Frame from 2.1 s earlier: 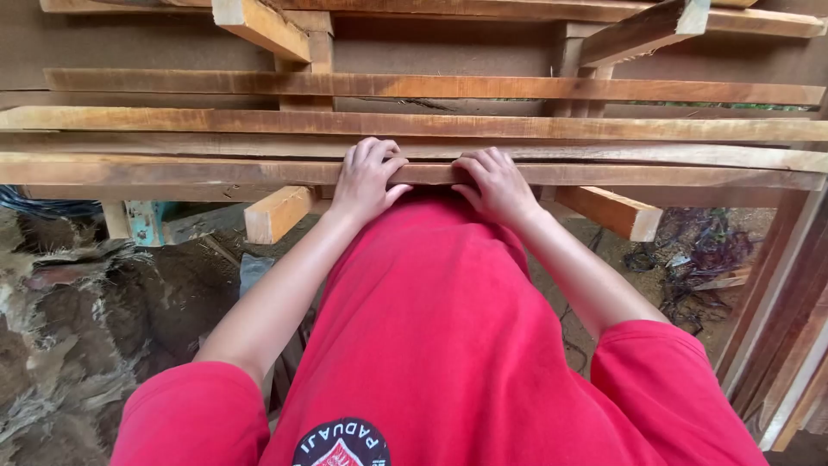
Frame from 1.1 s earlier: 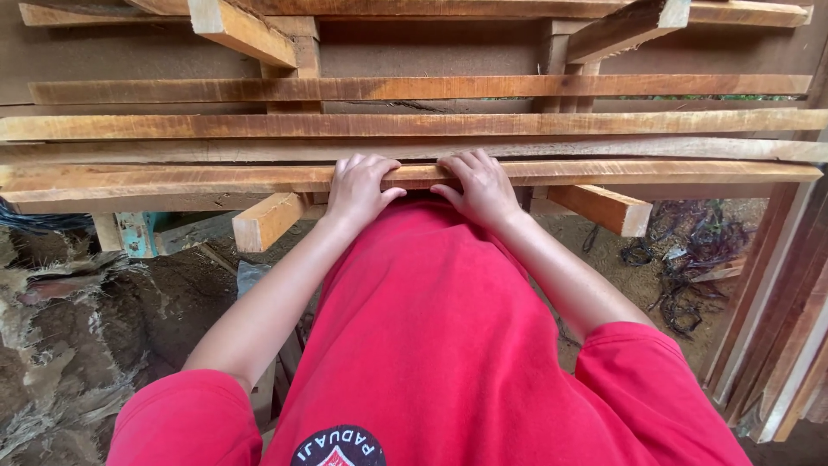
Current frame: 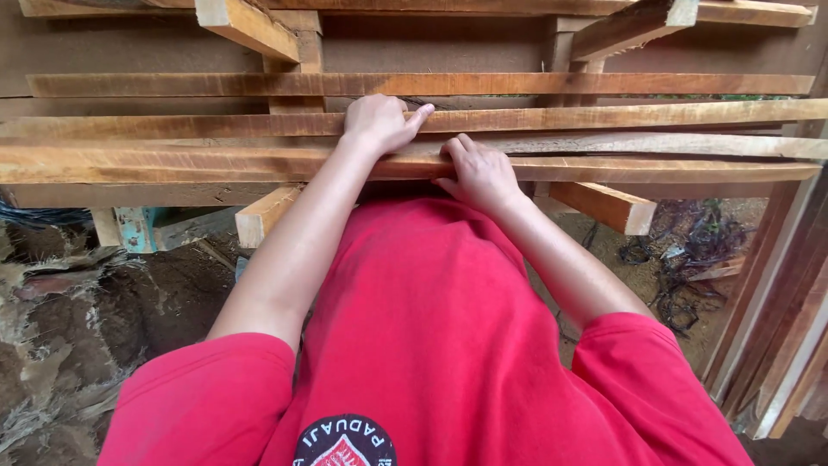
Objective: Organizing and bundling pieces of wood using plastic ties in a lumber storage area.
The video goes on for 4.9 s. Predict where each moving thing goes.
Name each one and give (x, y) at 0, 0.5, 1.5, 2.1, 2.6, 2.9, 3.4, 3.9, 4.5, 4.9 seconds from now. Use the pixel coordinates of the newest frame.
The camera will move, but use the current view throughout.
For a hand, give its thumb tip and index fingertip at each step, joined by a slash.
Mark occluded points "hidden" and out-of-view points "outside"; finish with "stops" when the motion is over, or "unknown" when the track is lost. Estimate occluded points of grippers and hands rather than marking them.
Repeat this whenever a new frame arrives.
golden wooden strip with tapered end: (422, 122) (428, 127) (422, 126) (424, 146) (426, 151) (430, 150) (426, 151) (426, 151) (423, 124) (424, 81)
left hand: (428, 110)/(401, 125) (429, 137)/(411, 126) (408, 144)/(409, 115) (407, 162)/(404, 136) (408, 171)/(406, 144) (413, 169)/(406, 141) (416, 164)/(408, 142) (415, 168)/(407, 142) (421, 138)/(412, 117) (414, 98)/(411, 99)
right hand: (445, 184)/(449, 154) (429, 194)/(428, 162) (442, 142)/(449, 109) (446, 156)/(451, 131) (448, 163)/(452, 141) (448, 162)/(453, 139) (448, 164)/(453, 140) (457, 165)/(460, 141) (434, 140)/(444, 117) (441, 99)/(446, 72)

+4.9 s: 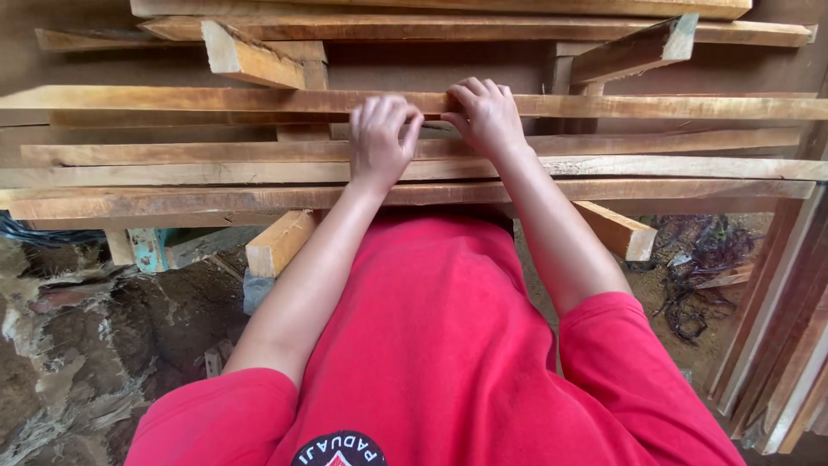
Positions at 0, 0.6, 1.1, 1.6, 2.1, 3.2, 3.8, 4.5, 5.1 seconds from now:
golden wooden strip with tapered end: (430, 104) (423, 89) (423, 89) (423, 89) (423, 89) (417, 89) stops
tan wooden strip: (427, 149) (423, 141) (421, 115) (413, 91) (422, 96) (413, 100) stops
dark orange wooden strip: (427, 106) (427, 106) hidden hidden hidden (421, 127) (422, 135) (414, 147) (419, 153)
left hand: (419, 115)/(416, 116) (404, 152)/(394, 130) (401, 132)/(397, 113) (408, 171)/(399, 152) (405, 175)/(401, 157) (410, 171)/(388, 126) (392, 148)/(384, 127) (393, 157)/(389, 139) (399, 154)/(389, 145)
right hand: (445, 115)/(450, 88) (438, 152)/(446, 128) (444, 131)/(447, 113) (439, 74)/(443, 57) (444, 119)/(448, 63) (441, 121)/(438, 74) (454, 148)/(463, 124) (447, 155)/(456, 136) (438, 159)/(444, 138)

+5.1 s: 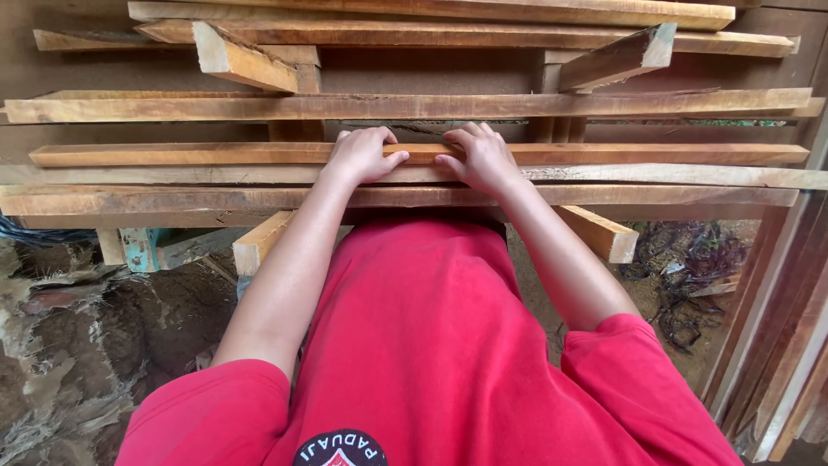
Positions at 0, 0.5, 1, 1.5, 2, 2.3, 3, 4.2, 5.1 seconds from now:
tan wooden strip: (414, 107) (414, 107) (414, 107) (414, 107) (414, 107) (414, 107) (418, 106) (422, 172) (427, 172)
left hand: (402, 155)/(392, 146) (407, 161)/(402, 140) (415, 178)/(391, 143) (410, 168)/(399, 140) (416, 171)/(403, 138) (418, 178)/(401, 140) (410, 127)/(392, 77) (406, 187)/(407, 162) (415, 184)/(408, 160)
right hand: (440, 161)/(447, 140) (437, 159)/(441, 139) (434, 156)/(443, 142) (444, 165)/(449, 146) (449, 179)/(454, 163) (442, 181)/(460, 134) (447, 124)/(463, 80) (449, 189)/(452, 164) (449, 184)/(453, 161)

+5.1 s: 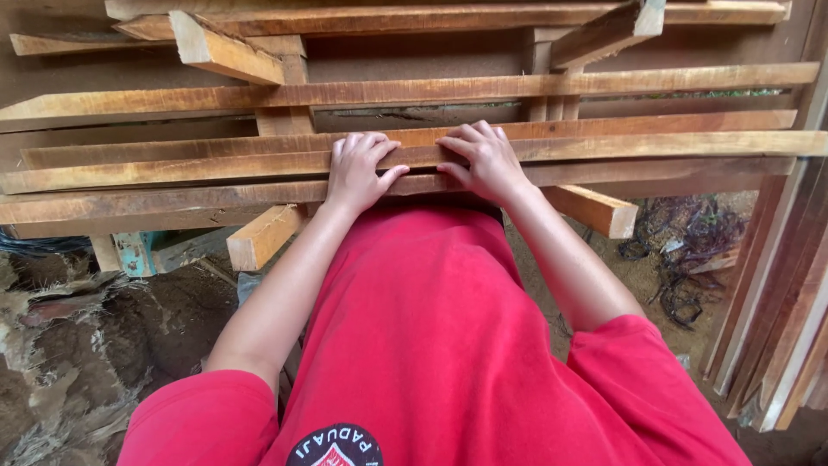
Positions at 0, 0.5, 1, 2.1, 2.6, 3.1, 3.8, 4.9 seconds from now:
reddish-brown wooden strip: (406, 186) (406, 186) (406, 186) (406, 186) (406, 186) (406, 186) (408, 186) (409, 124)
golden wooden strip with tapered end: (414, 91) (414, 91) (406, 106) (411, 126) (406, 134) (407, 139) (413, 143) (415, 75)
tan wooden strip: (417, 157) (410, 157) (412, 152) (409, 150) (405, 157) (405, 157) (412, 165) (413, 98)
left hand: (405, 170)/(398, 145) (406, 170)/(398, 147) (402, 139)/(396, 146) (401, 134)/(390, 114) (395, 122)/(386, 130) (394, 117)/(381, 139) (381, 197)/(392, 132) (387, 143)/(390, 61)
right hand: (440, 168)/(443, 143) (438, 166)/(440, 146) (411, 91)/(438, 97) (408, 134)/(409, 119) (403, 117)/(425, 130) (410, 133)/(443, 141) (449, 196)/(440, 133) (449, 135)/(439, 63)

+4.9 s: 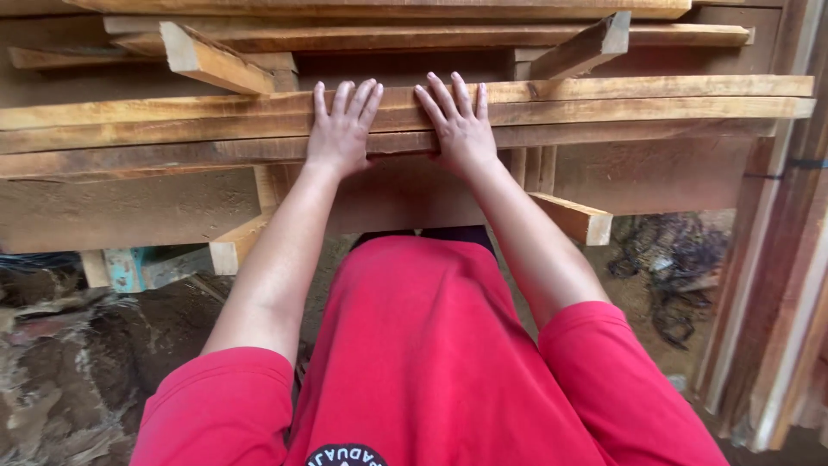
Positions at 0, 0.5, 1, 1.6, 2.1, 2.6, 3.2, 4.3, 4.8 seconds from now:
reddish-brown wooden strip: (395, 144) (416, 148) (394, 156) (394, 156) (394, 156) (394, 156) (438, 163) (458, 158) (547, 156)
golden wooden strip with tapered end: (401, 97) (419, 101) (387, 112) stops
tan wooden strip: (399, 119) (419, 123) (393, 134) stops
left hand: (373, 162)/(375, 84) (370, 162)/(383, 86) (637, 157)/(627, 104) (632, 168)/(635, 89) (633, 172)/(636, 92) (630, 171)/(634, 94) (654, 148)/(652, 120) (651, 145)/(653, 116) (644, 146)/(643, 119)
right hand: (433, 155)/(422, 86) (519, 134)/(533, 87) (691, 151)/(711, 112) (764, 116)/(718, 126) (718, 127)/(691, 149) (696, 161)/(695, 160) (710, 157)/(720, 156) (674, 155)/(669, 154) (777, 116)/(728, 126)

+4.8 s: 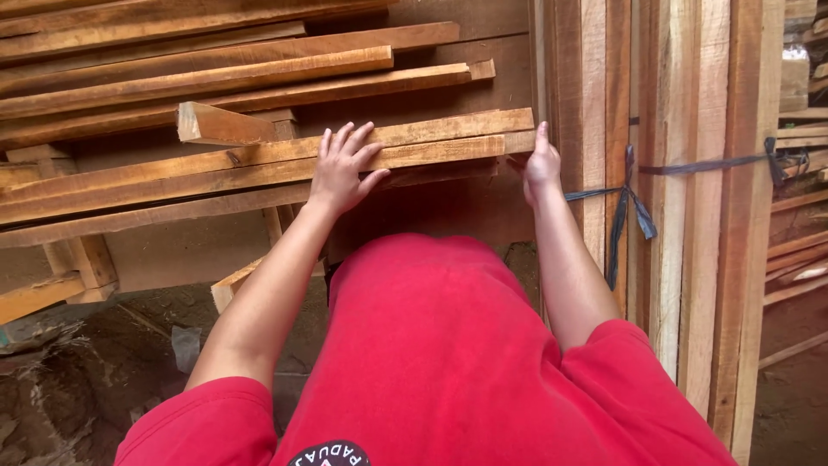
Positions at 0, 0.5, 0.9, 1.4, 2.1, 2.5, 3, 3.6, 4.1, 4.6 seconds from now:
left hand: (388, 172)/(381, 146) (387, 173)/(381, 147) (382, 176)/(375, 149) (383, 177)/(376, 150) (396, 176)/(389, 150) (396, 178)/(388, 150) (405, 183)/(384, 132) stops
right hand: (547, 120)/(527, 131) (514, 125)/(500, 140) (473, 146)/(504, 151) (502, 144)/(496, 154) (524, 136)/(507, 141) (548, 114)/(539, 111) (503, 121)/(500, 119) (529, 93)/(502, 129) (502, 120)/(499, 126) (487, 124)/(489, 137)

